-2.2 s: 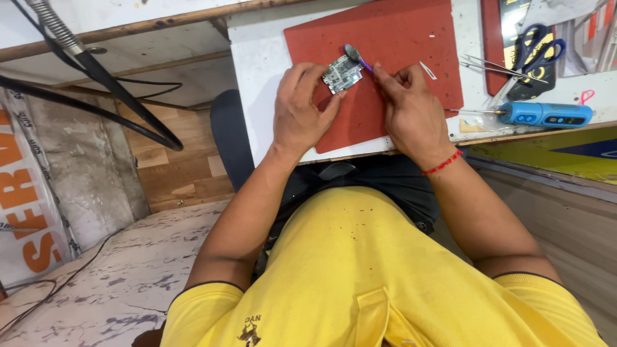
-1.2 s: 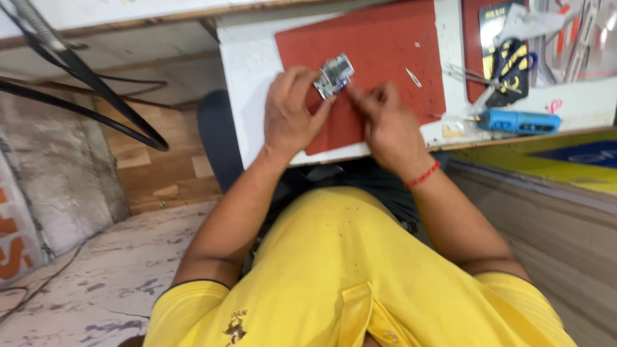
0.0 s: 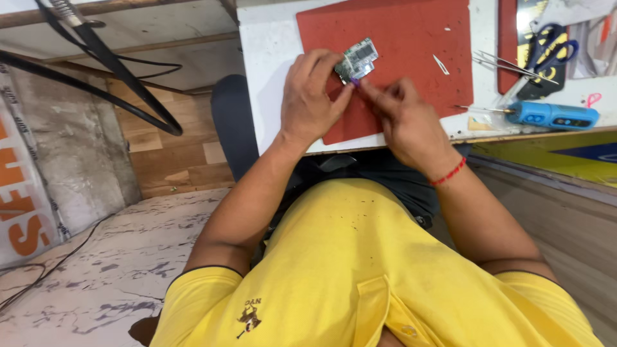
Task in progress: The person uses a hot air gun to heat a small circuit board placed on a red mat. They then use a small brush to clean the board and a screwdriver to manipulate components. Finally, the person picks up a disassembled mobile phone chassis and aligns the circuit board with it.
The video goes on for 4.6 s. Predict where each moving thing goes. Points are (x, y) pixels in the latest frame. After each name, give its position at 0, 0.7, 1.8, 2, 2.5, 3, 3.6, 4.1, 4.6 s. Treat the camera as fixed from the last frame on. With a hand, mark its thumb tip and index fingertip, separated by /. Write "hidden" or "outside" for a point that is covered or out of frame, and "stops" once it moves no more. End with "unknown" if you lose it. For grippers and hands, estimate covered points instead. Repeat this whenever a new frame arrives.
purple and teal toothbrush: (358, 83) (371, 69) (384, 57) (380, 63) (385, 55) (386, 53) (361, 77) stops
right hand: (390, 108)/(368, 77) (394, 96)/(377, 65) (402, 94)/(385, 63) (396, 100)/(379, 67) (399, 96)/(384, 62) (400, 93)/(385, 62) (386, 106)/(370, 76) stops

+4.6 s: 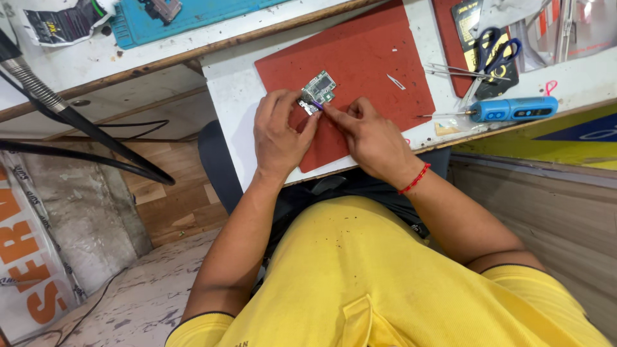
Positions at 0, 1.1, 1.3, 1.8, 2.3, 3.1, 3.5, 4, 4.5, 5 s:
purple and teal toothbrush: (319, 107) (332, 87) (327, 95) (332, 92) (330, 94) (328, 98) (326, 95) (332, 91) (327, 100) (331, 86)
right hand: (350, 127)/(327, 102) (355, 118)/(333, 93) (349, 119)/(331, 96) (355, 116)/(333, 90) (356, 125)/(332, 100) (353, 120)/(334, 95) (347, 119)/(333, 97) (356, 121)/(331, 96) (350, 125)/(331, 100) (354, 117)/(332, 92)

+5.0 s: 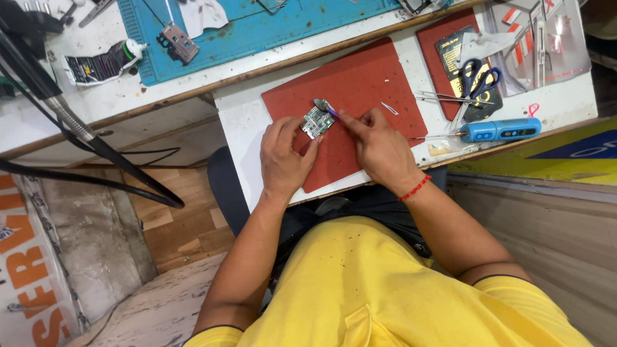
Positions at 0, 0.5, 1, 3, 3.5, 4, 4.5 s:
small green circuit board: (317, 120) (318, 121) (319, 119) (295, 112) stops
purple and teal toothbrush: (335, 114) (334, 118) (333, 121) (401, 125) stops
left hand: (319, 139)/(304, 121) (319, 142)/(304, 124) (319, 139)/(303, 121) (301, 130)/(283, 116) (303, 131)/(285, 116) stops

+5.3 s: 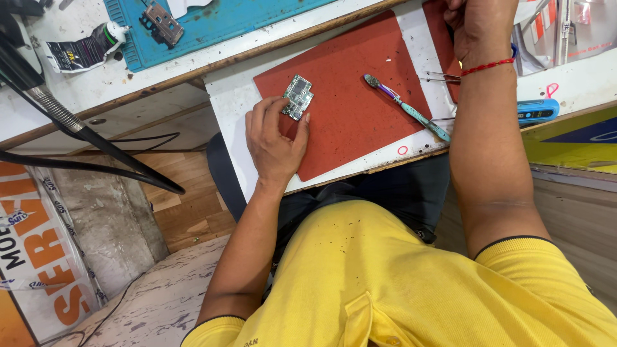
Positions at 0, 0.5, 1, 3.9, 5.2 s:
white plastic phone frame: hidden hidden hidden (358, 46) (280, 119)
left hand: (306, 117)/(287, 102) (306, 116)/(287, 102) (306, 116)/(287, 102) (304, 112)/(292, 102) (273, 124)/(273, 110)

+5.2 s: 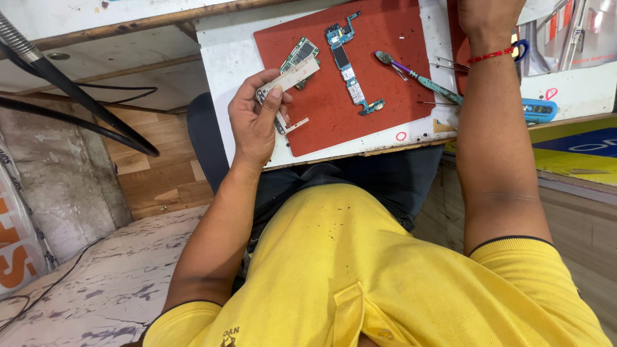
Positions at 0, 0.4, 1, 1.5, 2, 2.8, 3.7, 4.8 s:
white plastic phone frame: (286, 85) (287, 84) (270, 60) (266, 69) (269, 66) (274, 73) (273, 77) (270, 94)
silver phone chassis: hidden hidden hidden (344, 62) (338, 71) (331, 80) (339, 74) (321, 82)
left hand: (279, 89)/(279, 74) (279, 88)/(279, 74) (261, 63)/(263, 47) (261, 64)/(267, 57) (262, 56)/(269, 62) (269, 58)/(279, 59) (271, 60)/(282, 59) (262, 61)/(280, 61)

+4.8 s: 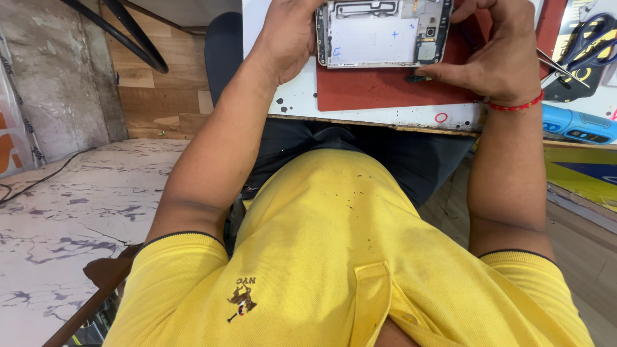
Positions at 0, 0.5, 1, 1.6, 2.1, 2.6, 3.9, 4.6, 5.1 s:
white plastic phone frame: (322, 34) (321, 38) (322, 46) (320, 46) (320, 43) (321, 43) (340, 58) (350, 65) outside
silver phone chassis: (386, 33) (381, 32) (379, 34) (377, 35) (379, 32) (380, 32) (397, 20) (402, 24) outside
left hand: outside outside (340, 1)/(357, 2) (341, 7)/(352, 4) (337, 6)/(346, 2) (333, 3)/outside (338, 13)/outside (344, 25)/(359, 1) outside
right hand: (424, 72)/(460, 28) (419, 71)/(451, 25) (419, 67)/(453, 26) (415, 69)/(446, 31) (420, 65)/(446, 25) (420, 61)/(447, 22) (443, 24)/outside (462, 9)/outside outside

